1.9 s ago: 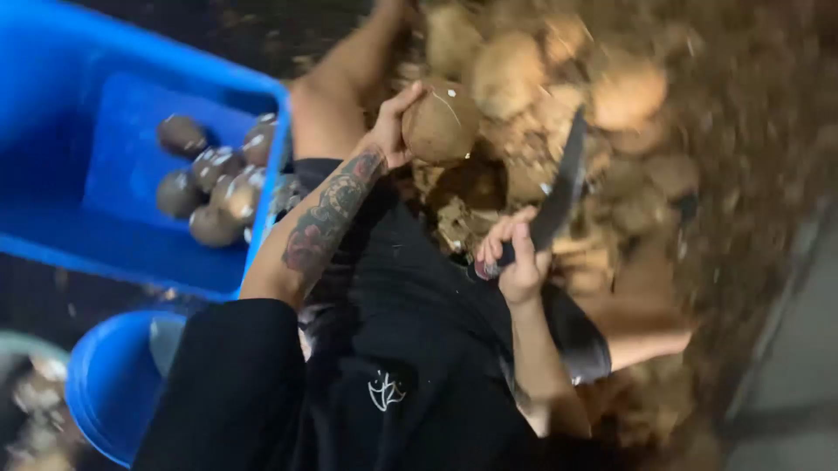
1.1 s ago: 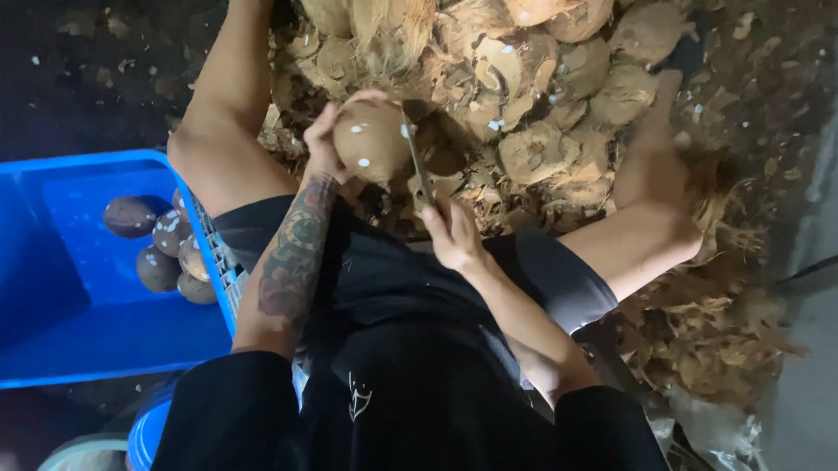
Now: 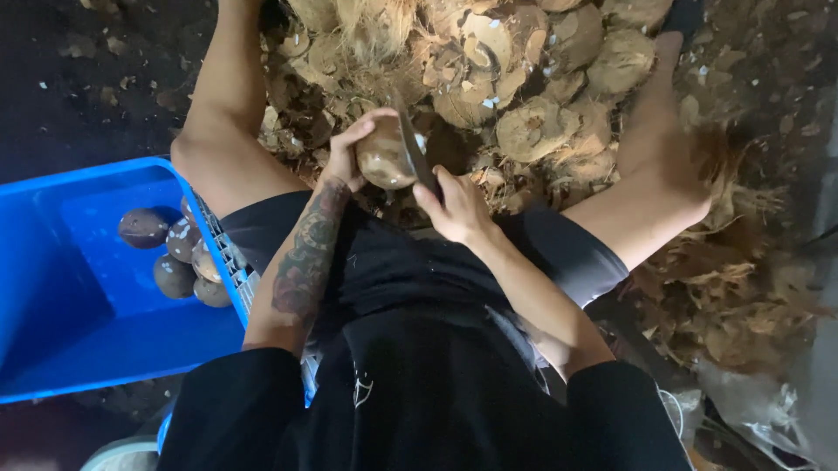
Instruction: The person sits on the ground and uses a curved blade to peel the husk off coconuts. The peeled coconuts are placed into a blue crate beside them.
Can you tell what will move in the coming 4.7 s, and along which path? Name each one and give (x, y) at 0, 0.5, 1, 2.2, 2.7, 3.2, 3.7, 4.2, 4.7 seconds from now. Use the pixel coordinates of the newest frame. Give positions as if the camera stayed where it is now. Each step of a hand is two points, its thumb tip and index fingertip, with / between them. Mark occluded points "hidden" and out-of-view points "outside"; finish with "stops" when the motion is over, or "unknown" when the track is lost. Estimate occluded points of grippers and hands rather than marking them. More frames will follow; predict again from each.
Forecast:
curved blade: (414, 149) (429, 137) (421, 143) (441, 126) (441, 137) (410, 151) (396, 159) (412, 136) (432, 126)
left hand: (374, 122)/(397, 107) (372, 120)/(399, 109) (368, 105)/(394, 114) (363, 117)/(410, 106) (365, 136)/(406, 108) (377, 128)/(393, 114) (380, 123)/(392, 116) (393, 132)/(403, 112) (366, 122)/(386, 97)
right hand: (412, 193)/(430, 179) (430, 182)/(441, 169) (418, 194)/(438, 171) (436, 165)/(448, 156) (440, 159)/(449, 168) (413, 194)/(429, 173) (394, 195)/(422, 181) (413, 166)/(428, 175) (437, 145)/(428, 176)

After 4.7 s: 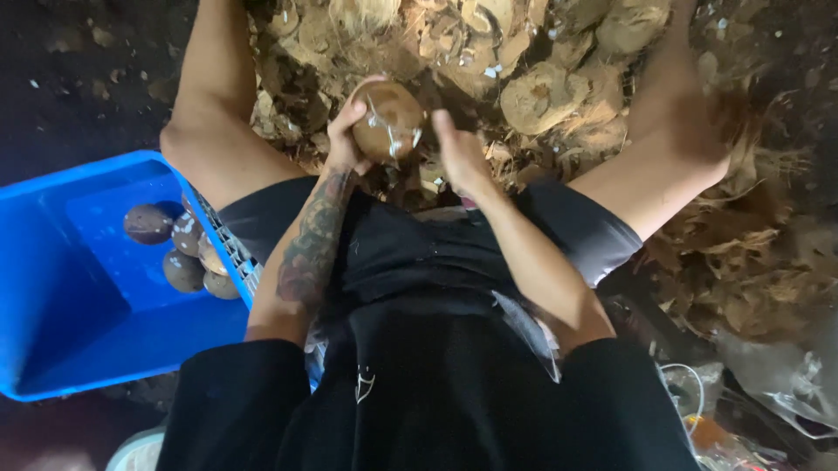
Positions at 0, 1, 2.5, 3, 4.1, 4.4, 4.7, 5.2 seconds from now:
peeled brown coconut with white patches: (388, 120) (396, 135) (392, 125) (388, 124) (381, 115) (373, 119) (391, 124) (397, 121)
curved blade: (433, 102) (441, 100) (402, 139) (400, 163) (395, 132) (430, 114) (414, 124) (416, 143)
left hand: (363, 102)/(383, 73) (360, 120)/(396, 85) (365, 83)/(394, 90) (362, 87)/(385, 102) (354, 93)/(378, 87) (330, 86)/(357, 88) (368, 92)/(386, 89) (381, 96)/(402, 100)
right hand: (439, 122)/(432, 156) (439, 124)/(441, 150) (406, 178)/(429, 151) (412, 206)/(431, 167) (401, 174)/(417, 163) (433, 151)/(441, 135) (415, 152)/(421, 167) (422, 192)/(430, 171)

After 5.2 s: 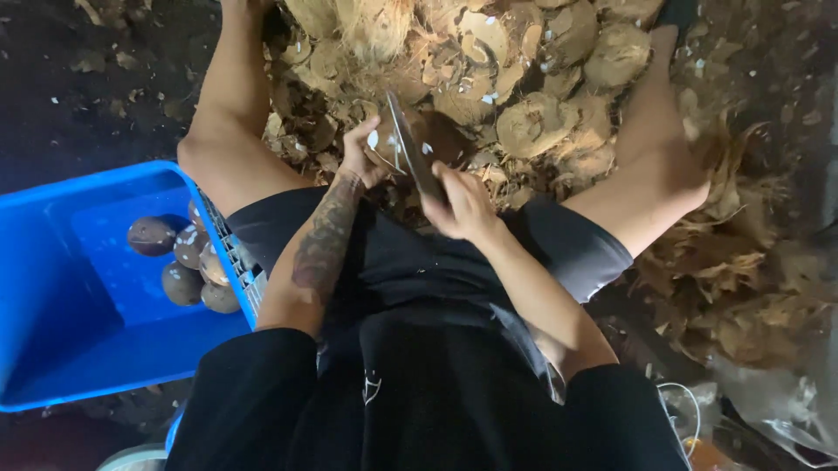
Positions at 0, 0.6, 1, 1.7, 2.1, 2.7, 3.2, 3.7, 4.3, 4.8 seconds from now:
peeled brown coconut with white patches: (397, 137) (382, 132) (384, 131) (388, 124) (380, 130) (380, 138) (371, 131) (397, 172) (385, 135) (395, 136)
curved blade: (414, 154) (432, 122) (427, 126) (403, 167) (432, 134) (414, 166) (414, 145) (415, 143) (421, 133) (408, 148)
left hand: (382, 114)/(401, 119) (363, 108)/(381, 105) (374, 119)/(379, 85) (365, 109)/(378, 90) (357, 98)/(382, 101) (362, 107)/(383, 114) (340, 100)/(367, 103) (411, 144)/(416, 137) (363, 97)/(381, 98) (375, 108)/(391, 104)
right hand: (419, 201)/(427, 182) (425, 156)/(438, 165) (431, 152)/(432, 173) (413, 199)/(430, 172) (419, 188)/(429, 159) (414, 233)/(420, 195) (418, 208)/(422, 171) (416, 189)/(419, 175) (422, 180)/(426, 163) (407, 193)/(419, 168)

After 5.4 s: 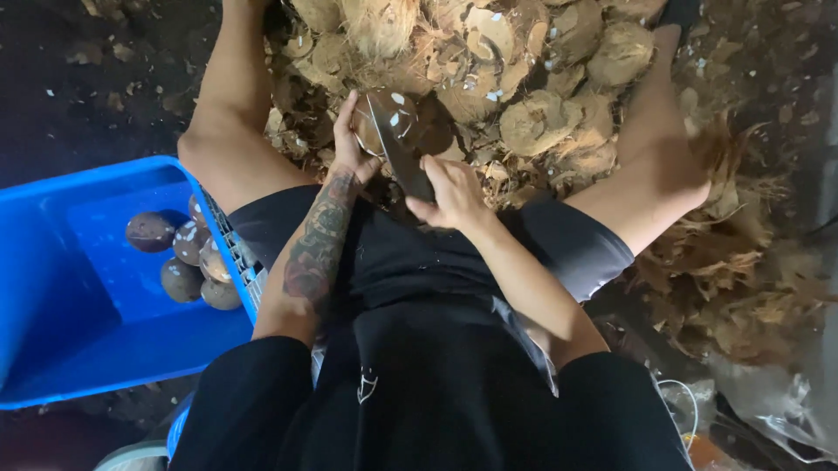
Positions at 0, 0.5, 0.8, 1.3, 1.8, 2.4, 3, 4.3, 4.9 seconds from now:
peeled brown coconut with white patches: (385, 123) (368, 116) (337, 110) (362, 117) (363, 117) (106, 200) (137, 209) hidden (165, 197)
curved blade: (398, 157) (421, 119) (446, 95) (459, 90) (456, 98) (436, 109) (413, 121) (413, 121) (454, 103)
left hand: (356, 93)/(386, 96) (330, 90)/(360, 86) (296, 95)/(329, 83) (329, 97)/(354, 91) (327, 95)/(352, 89) (29, 268)/(29, 225) (83, 243)/(108, 204) unknown
right hand: (404, 204)/(421, 166) (409, 155)/(436, 139) (416, 134)/(451, 116) (437, 116)/(460, 114) (432, 132)/(453, 151) (125, 226)/(56, 152) (174, 206)/(112, 194) outside (447, 165)/(460, 136)

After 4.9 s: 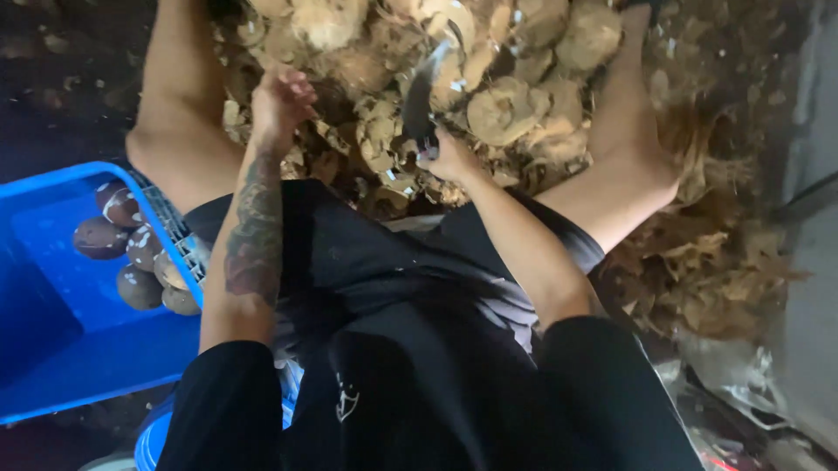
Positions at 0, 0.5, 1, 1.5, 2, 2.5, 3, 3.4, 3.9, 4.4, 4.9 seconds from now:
curved blade: (420, 97) (462, 92) (604, 46) (572, 42) (552, 163) (491, 203) (438, 145) (466, 4) (434, 8) stops
tan fibrous coconut: hidden hidden hidden outside (328, 121) (331, 115) (314, 102) (337, 138) (348, 139) (359, 140) (372, 152)
left hand: (273, 70)/(301, 82) (311, 52)/(312, 47) unknown
right hand: (416, 162)/(429, 131) (458, 148)/(454, 131) (558, 64)/(562, 68) (524, 75)/(525, 73) (413, 189)/(422, 187) (398, 213)/(400, 215) (406, 190)/(394, 169) (462, 57)/(485, 25) (395, 50)/(384, 46) (400, 69)/(362, 121) (457, 9)/(429, 82)

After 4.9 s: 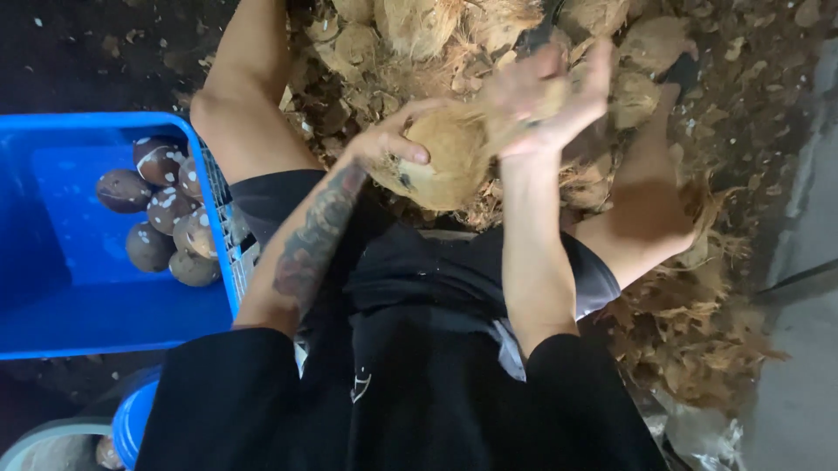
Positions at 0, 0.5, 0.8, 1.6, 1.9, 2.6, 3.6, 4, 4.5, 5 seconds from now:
tan fibrous coconut: (439, 157) (471, 148) (466, 141) (441, 140) (443, 143) (419, 143) (414, 141) (425, 158) (422, 147) (429, 126)
torn piece of coconut husk: (537, 99) (597, 98) (513, 69) (524, 111) (503, 90) (509, 105) (458, 94) (503, 85) (471, 100) (506, 102)
left hand: (429, 161)/(471, 113) (460, 153)/(492, 102) (458, 146)/(485, 104) (446, 130)/(447, 90) (435, 137)/(443, 94) (414, 131)/(427, 91) (410, 103)/(424, 109) (427, 126)/(437, 124) (407, 114)/(435, 117) (395, 101)/(426, 94)
right hand: (594, 46)/(550, 101) (688, 84)/(646, 77) (508, 87)/(506, 86) (488, 119)/(505, 122) (487, 121)/(496, 114) (493, 126)/(493, 123) (433, 142)/(446, 122) (494, 127)/(497, 112) (464, 126)/(473, 120) (464, 130)/(483, 122)

